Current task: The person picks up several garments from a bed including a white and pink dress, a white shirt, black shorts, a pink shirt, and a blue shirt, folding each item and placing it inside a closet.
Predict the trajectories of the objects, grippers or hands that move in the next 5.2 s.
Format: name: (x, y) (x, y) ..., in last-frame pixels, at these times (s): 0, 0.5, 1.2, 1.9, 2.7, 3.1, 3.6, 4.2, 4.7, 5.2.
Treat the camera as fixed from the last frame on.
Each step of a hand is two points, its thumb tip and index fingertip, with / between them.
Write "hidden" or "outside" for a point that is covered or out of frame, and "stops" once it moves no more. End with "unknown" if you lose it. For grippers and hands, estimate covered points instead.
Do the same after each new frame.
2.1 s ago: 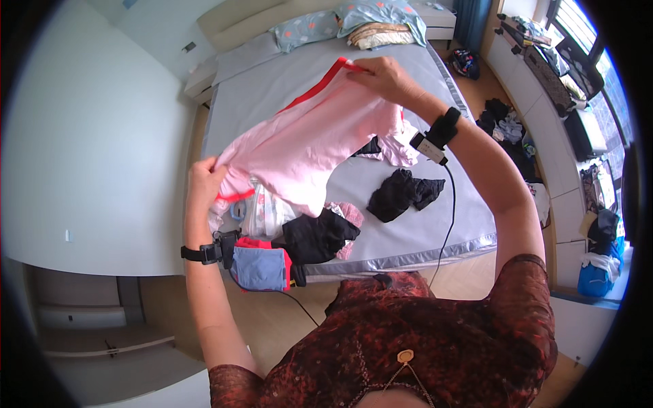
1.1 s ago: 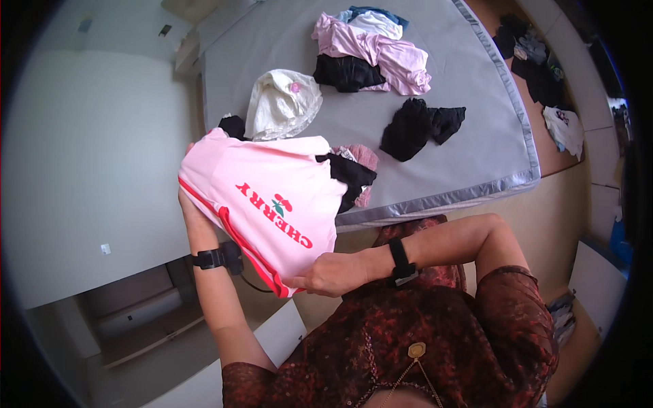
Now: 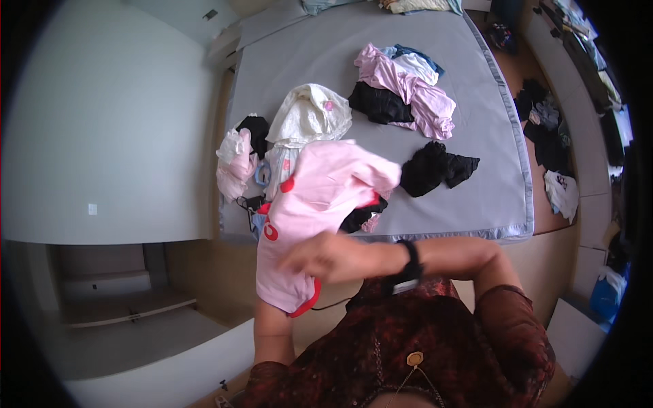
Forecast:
pink cherry T-shirt with red trim: (318, 199) (333, 225) (331, 232) (318, 211) (321, 184) (304, 178) (295, 188) (296, 211) (294, 200) (307, 194)
left hand: (291, 193)/(309, 179) (331, 184)/(353, 181) (321, 233)/(314, 216) (238, 219)/(244, 205) (249, 203)/(268, 185) (215, 210)/(222, 200) (213, 205)/(227, 194) (207, 210)/(219, 203) (210, 178)/(231, 159) (211, 178)/(228, 161)
right hand: (308, 266)/(287, 267) (374, 202)/(356, 210) (361, 198)/(348, 192) (382, 174)/(369, 166) (368, 146)/(357, 149) (365, 119)/(362, 127) (356, 136)/(347, 136) (364, 163)/(357, 168) (364, 281)/(371, 274) (379, 249)/(383, 251)

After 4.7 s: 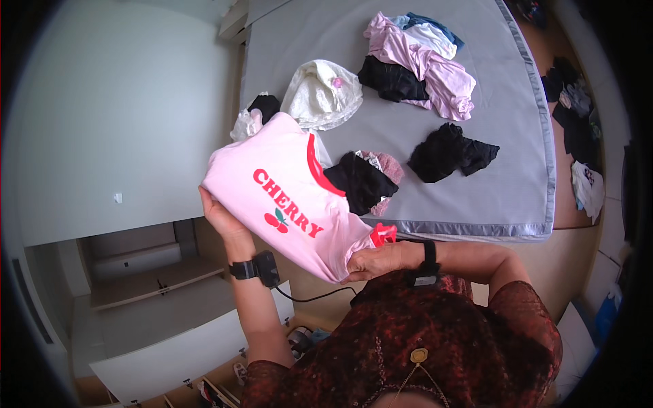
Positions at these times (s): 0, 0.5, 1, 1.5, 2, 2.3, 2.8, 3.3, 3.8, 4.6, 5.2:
pink cherry T-shirt with red trim: (286, 199) (300, 193) (326, 190) (379, 224) (311, 98) (315, 77) stops
black lace-trimmed shorts: (450, 153) (450, 153) (450, 153) (450, 153) (450, 153) (450, 153) (443, 143) (412, 154) (421, 199) (325, 238) (291, 283)
left hand: (201, 188)/(220, 166) (204, 186)/(219, 166) (250, 201)/(257, 193) (351, 200)/(350, 189) (276, 108)/(273, 103) (330, 159)/(332, 157) (390, 162)/(393, 162) (377, 143)/(390, 140) (396, 249)/(414, 230) (307, 237)/(311, 238) (271, 278)/(269, 270)
right hand: (347, 284)/(357, 276) (366, 253)/(372, 253) (399, 191)/(392, 177) (350, 208)/(351, 207) (416, 200)/(414, 201) (453, 171)/(458, 174) (446, 172)/(444, 163) (445, 190)/(429, 179) (420, 166)/(408, 158) (386, 205)/(373, 191) (302, 246)/(278, 243)

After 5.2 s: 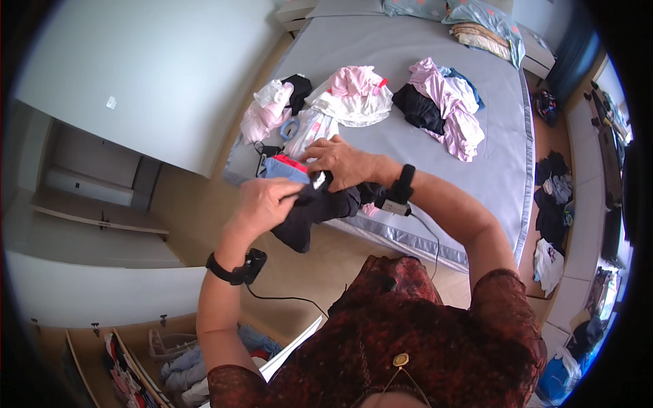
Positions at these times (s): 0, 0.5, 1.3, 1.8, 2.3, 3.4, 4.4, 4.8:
black lace-trimmed shorts: (316, 208) (269, 153) (271, 228) (315, 200) (326, 209) (334, 230) (276, 279) (225, 198)
left hand: (297, 195)/(299, 185) (197, 179)/(202, 181) (209, 197)/(214, 186) (278, 190)/(272, 183) (290, 210)/(282, 195) (356, 226)/(352, 216) (256, 264)/(245, 263) (179, 222)/(170, 222)
right hand: (330, 183)/(310, 170) (310, 81)/(296, 82) (305, 172)/(301, 165) (359, 178)/(372, 178) (380, 198)/(382, 191) (316, 260)/(315, 250) (311, 250)/(312, 235) (263, 123)/(270, 108)

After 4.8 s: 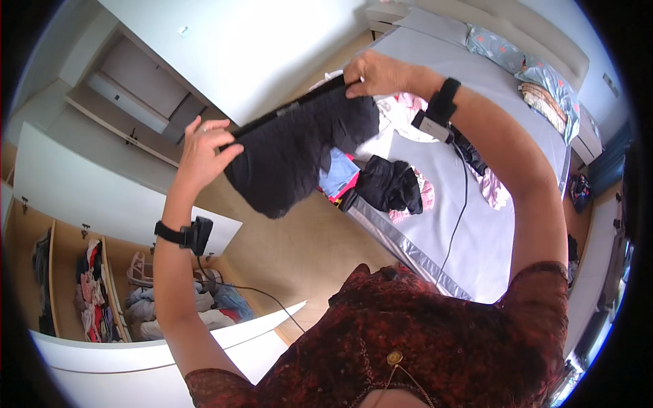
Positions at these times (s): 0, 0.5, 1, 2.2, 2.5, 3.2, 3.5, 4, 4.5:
black lace-trimmed shorts: (294, 145) (317, 89) (309, 100) (203, 156) (207, 160) (130, 214) (86, 255) (79, 290) (76, 280)
left hand: (238, 150)/(229, 146) (245, 88)/(240, 96) (257, 97)/(241, 99) (184, 157)/(187, 142) (207, 163)/(210, 151) (127, 214)/(130, 209) (79, 258)/(79, 257) (78, 291)/(73, 295) (84, 273)/(78, 274)
right hand: (352, 96)/(361, 87) (355, 41)/(365, 33) (328, 59)/(334, 45) (213, 141)/(213, 139) (211, 142)/(214, 142) (207, 184)/(210, 189) (211, 206)/(214, 209) (210, 212)/(214, 214) (245, 205)/(246, 207)

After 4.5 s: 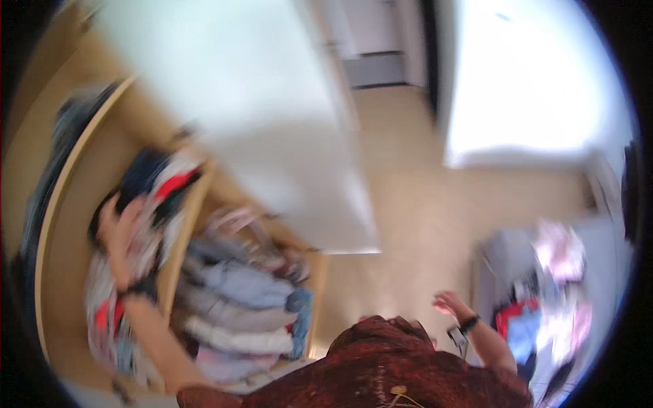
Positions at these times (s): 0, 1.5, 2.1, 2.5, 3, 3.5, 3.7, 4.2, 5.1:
left hand: (130, 211)/(118, 198) (504, 358)/(507, 350) (501, 378)/(501, 371) (502, 380)/(502, 373) (527, 388)/(529, 383) unknown
right hand: (437, 296)/(435, 297) (484, 396)/(479, 396) outside (528, 403)/(522, 406) unknown

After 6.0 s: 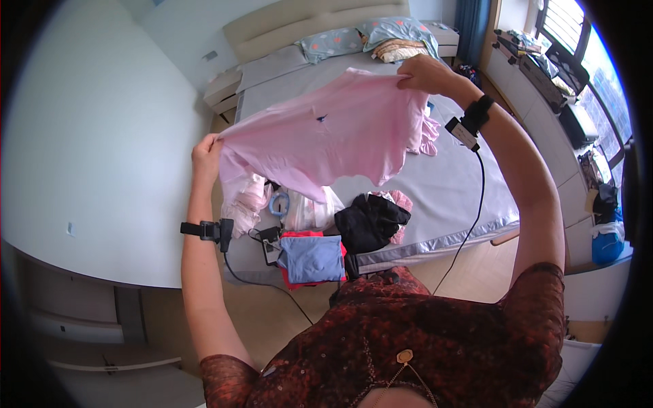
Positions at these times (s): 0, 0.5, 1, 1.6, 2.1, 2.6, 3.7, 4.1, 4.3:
lilac T-shirt with small dark print: (326, 138) (344, 168) (370, 167) (368, 169) (370, 198) (359, 191) (379, 219) (395, 285) (418, 273)
left hand: (223, 141)/(224, 142) (255, 178)/(254, 182) (291, 180)/(305, 170) (308, 168)/(324, 157) (339, 164)/(344, 165) (281, 167)/(282, 164) (295, 226)/(303, 220) (323, 312)/(317, 318) (345, 300)/(351, 290)
right hand: (401, 85)/(406, 77) (433, 131)/(439, 132) (445, 137)/(421, 143) (434, 177)/(421, 169) (414, 210)/(408, 207) (438, 185)/(430, 182) (464, 219)/(456, 217) (451, 349)/(452, 345) (451, 339)/(452, 326)

